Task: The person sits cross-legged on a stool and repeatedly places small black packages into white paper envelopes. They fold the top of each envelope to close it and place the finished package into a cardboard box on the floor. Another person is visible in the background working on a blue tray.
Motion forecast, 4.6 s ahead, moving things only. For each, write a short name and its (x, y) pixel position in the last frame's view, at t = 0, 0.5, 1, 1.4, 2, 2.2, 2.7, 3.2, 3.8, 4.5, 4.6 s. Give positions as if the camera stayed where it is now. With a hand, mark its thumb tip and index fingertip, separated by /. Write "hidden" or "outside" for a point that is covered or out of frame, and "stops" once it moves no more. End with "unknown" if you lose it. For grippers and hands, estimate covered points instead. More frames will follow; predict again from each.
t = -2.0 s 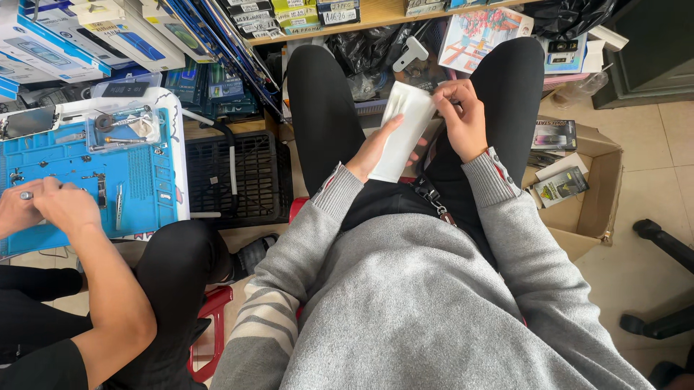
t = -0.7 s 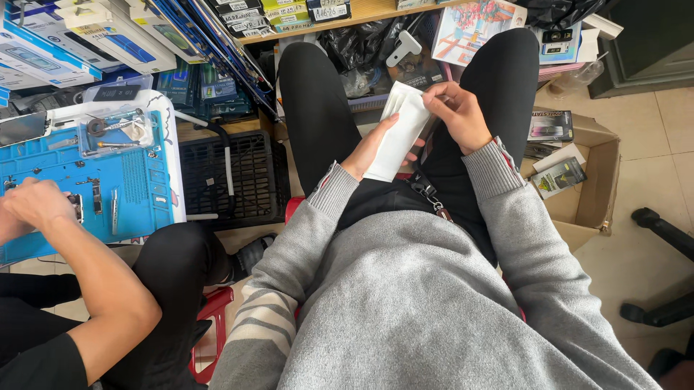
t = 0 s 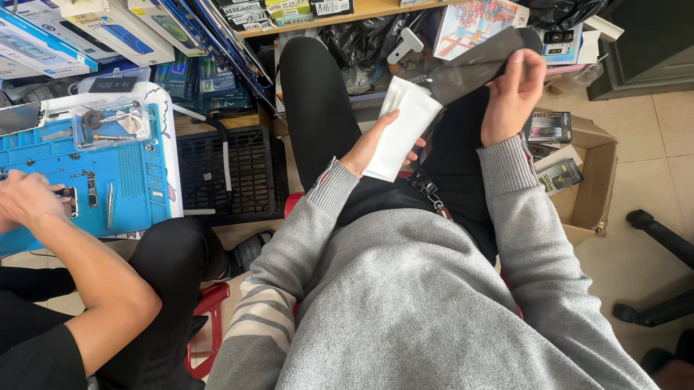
stack of white envelopes: (390, 117) (385, 107) (381, 102) (379, 99) (351, 94) (355, 91) (356, 90) (373, 98) stops
white paper envelope: (400, 130) (392, 134) (388, 135) (386, 133) (371, 125) (375, 128) (377, 128) (384, 133) (396, 126) (400, 130) (400, 130)
black HD screen protector: (480, 65) (419, 101) (414, 103) (408, 101) (382, 83) (388, 86) (389, 85) (409, 97) (470, 54) (460, 58) (458, 58)
left hand: (396, 111)/(421, 129) (395, 106)/(420, 120) (393, 105)/(414, 122) (388, 104)/(411, 123) (360, 94)/(392, 95) (364, 91)/(396, 97) (365, 95)/(395, 100) (383, 103)/(414, 112) (401, 121)/(397, 114) stops
right hand: (517, 56)/(515, 60) (449, 75)/(453, 80) (445, 78)/(449, 76) (426, 91)/(428, 57) (379, 146)/(366, 113) (392, 134)/(379, 103) (405, 115)/(395, 82) (434, 87)/(431, 79) (492, 60)/(491, 68) (479, 63)/(478, 68) (478, 63)/(478, 66)

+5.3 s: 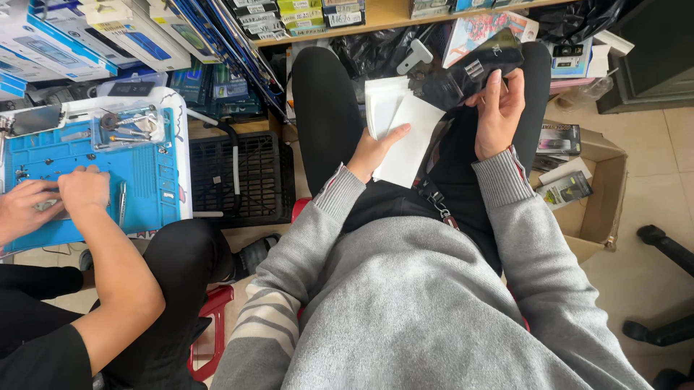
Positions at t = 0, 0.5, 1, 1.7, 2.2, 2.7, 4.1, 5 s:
stack of white envelopes: (382, 108) (385, 110) (384, 110) (374, 104) (374, 114) (376, 116) (392, 111) (399, 115)
white paper envelope: (409, 141) (410, 143) (410, 144) (413, 122) (614, 124) (556, 183) hidden hidden
black HD screen protector: (474, 70) (461, 75) (443, 84) hidden hidden hidden hidden hidden
left hand: (408, 128)/(407, 120) (410, 131)/(411, 126) (409, 132)/(409, 121) (404, 122)/(401, 112) (397, 120)/(398, 110) (398, 121)/(398, 113) (396, 114)/(422, 133) (404, 121)/(427, 131)
right hand: (495, 74)/(492, 84) (481, 79)/(479, 86) (450, 94)/(465, 71) (423, 122)/(420, 100) (628, 121)/(644, 111) (567, 186)/(583, 181) (439, 100)/(434, 108) (451, 94)/(452, 100)

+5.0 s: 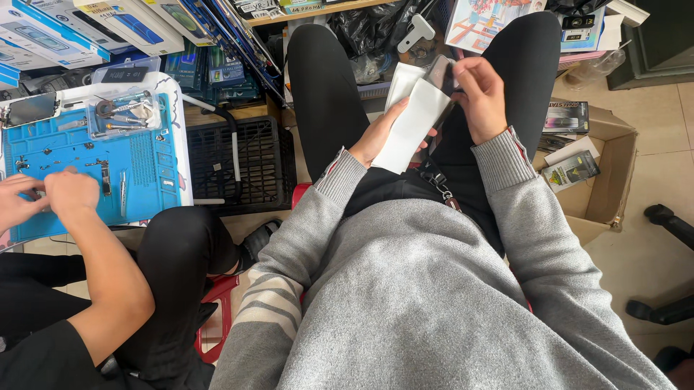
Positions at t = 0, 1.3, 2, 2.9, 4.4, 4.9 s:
stack of white envelopes: (401, 92) (391, 92) (363, 80) (375, 81) (370, 79) (355, 76)
white paper envelope: (411, 127) (400, 132) (386, 123) (392, 124) (389, 124) (384, 117)
black HD screen protector: (439, 76) (421, 99) (396, 78) (407, 87) (403, 85) (392, 76)
left hand: (406, 98)/(431, 108) (400, 94)/(429, 106) (373, 82)/(398, 82) (383, 84)/(417, 98) (380, 81)/(416, 94) (373, 73)/(403, 89)
right hand: (456, 67)/(457, 75) (449, 72)/(452, 67) (390, 133)/(379, 95) (426, 93)/(425, 52) (432, 85)/(434, 48) (405, 118)/(394, 87)

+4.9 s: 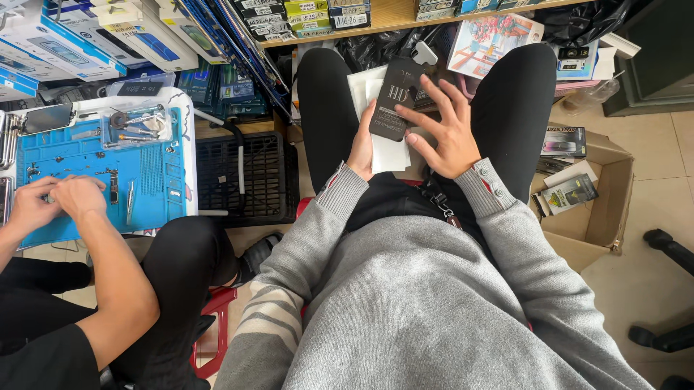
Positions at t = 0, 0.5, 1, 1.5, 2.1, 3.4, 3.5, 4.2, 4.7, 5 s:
stack of white envelopes: (361, 97) (388, 106) (359, 99) (379, 105) (381, 105) (382, 104) (380, 104) (374, 102) (378, 105) (378, 114)
white paper envelope: (387, 136) (397, 146) (384, 136) (396, 143) (409, 141) (409, 141) (407, 142) (403, 140) (420, 117) (478, 84)
black HD screen protector: (396, 99) (414, 118) (392, 98) (412, 112) (476, 72) (437, 88) (431, 93) hidden hidden hidden
left hand: (378, 95)/(406, 111) (395, 111)/(417, 129) (372, 100)/(402, 106) (392, 109)/(421, 120) (410, 127)/(405, 119) (408, 125)/(406, 112) (407, 123)/(406, 111) (412, 116)/(403, 119) (418, 121)/(405, 110) (404, 117)/(404, 105)
right hand: (408, 138)/(398, 109) (420, 119)/(422, 83) (394, 154)/(380, 129) (432, 106)/(438, 91) (493, 81)/(500, 86) (447, 99)/(455, 74) (440, 102)/(442, 86) (417, 130)/(423, 105) (422, 113)/(426, 109) (488, 93)/(491, 96)

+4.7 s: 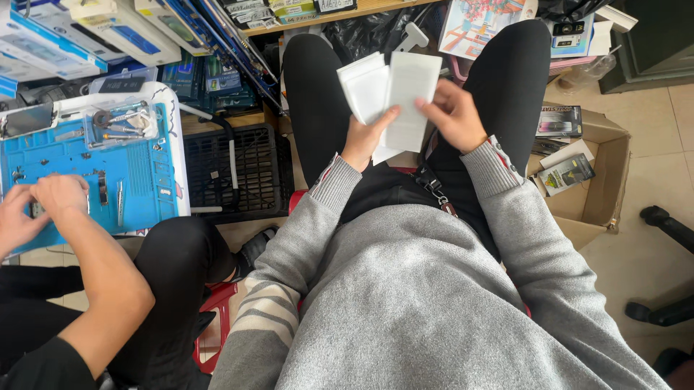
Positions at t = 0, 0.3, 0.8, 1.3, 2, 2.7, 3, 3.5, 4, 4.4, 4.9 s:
stack of white envelopes: (365, 91) (366, 101) (372, 104) (376, 110) (375, 112) (374, 96) (372, 95) (383, 96) (387, 97) (391, 95) (379, 96)
white paper envelope: (410, 102) (468, 65) (657, 93) (566, 165) (513, 177) hidden hidden hidden hidden hidden hidden
black HD screen protector: hidden hidden hidden hidden hidden hidden hidden hidden (430, 87) (439, 79) (473, 70)
left hand: (407, 106)/(394, 95) (393, 103)/(392, 90) (387, 103)/(393, 98) (390, 104)/(395, 100) (387, 99)/(396, 99) (401, 114)/(406, 111) (379, 98)/(414, 109) (389, 104)/(416, 112) (393, 108)/(419, 119) (395, 108)/(423, 119) (378, 97)/(412, 116)
right hand: (411, 98)/(415, 93) (478, 74)/(482, 77) (666, 101)/(692, 91) (576, 174)/(588, 171) (556, 118)/(553, 118) (412, 96)/(410, 92) (420, 90)/(421, 93) (416, 100)/(418, 100) (434, 81)/(434, 88) (454, 68)/(457, 72) (511, 52)/(507, 53)

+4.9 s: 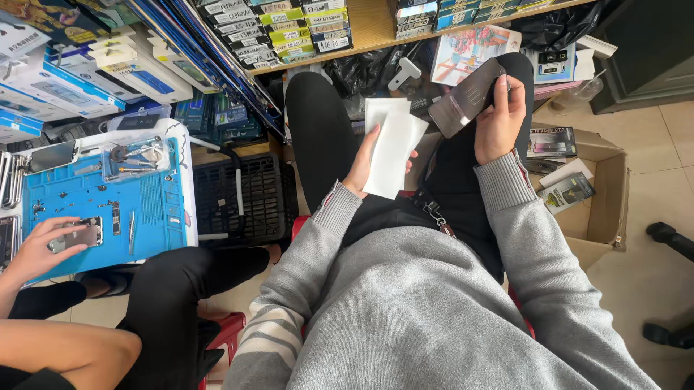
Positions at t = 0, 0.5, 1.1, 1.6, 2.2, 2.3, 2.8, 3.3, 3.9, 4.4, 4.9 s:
stack of white envelopes: (380, 124) (379, 125) (376, 119) (358, 118) (359, 117) (360, 117) (342, 116) (357, 116) (365, 117) stops
white paper envelope: (395, 155) (392, 164) (388, 160) (381, 155) (380, 156) (381, 156) (372, 148) (380, 156) (385, 157) (393, 151) (395, 149)
black HD screen protector: (467, 97) (411, 134) (401, 131) (387, 123) (386, 126) (389, 128) (373, 118) (387, 126) (398, 126) (455, 82) (444, 83)
left hand: (378, 124)/(412, 142) (388, 129)/(409, 141) (391, 131)/(410, 138) (372, 118)/(394, 121) (372, 120)/(398, 122) (372, 125)/(400, 134) (355, 120)/(384, 118) (369, 122)/(402, 128) (381, 125)/(405, 135) (399, 136)/(388, 132) (400, 142)/(396, 135)
right hand: (502, 80)/(499, 81) (431, 108)/(436, 106) (414, 120)/(422, 86) (380, 158)/(372, 124) (396, 143)/(386, 115) (406, 129)/(400, 100) (389, 152)/(372, 137) (417, 120)/(410, 93) (416, 117)/(420, 117) (473, 89)/(480, 91) (466, 91)/(475, 98)

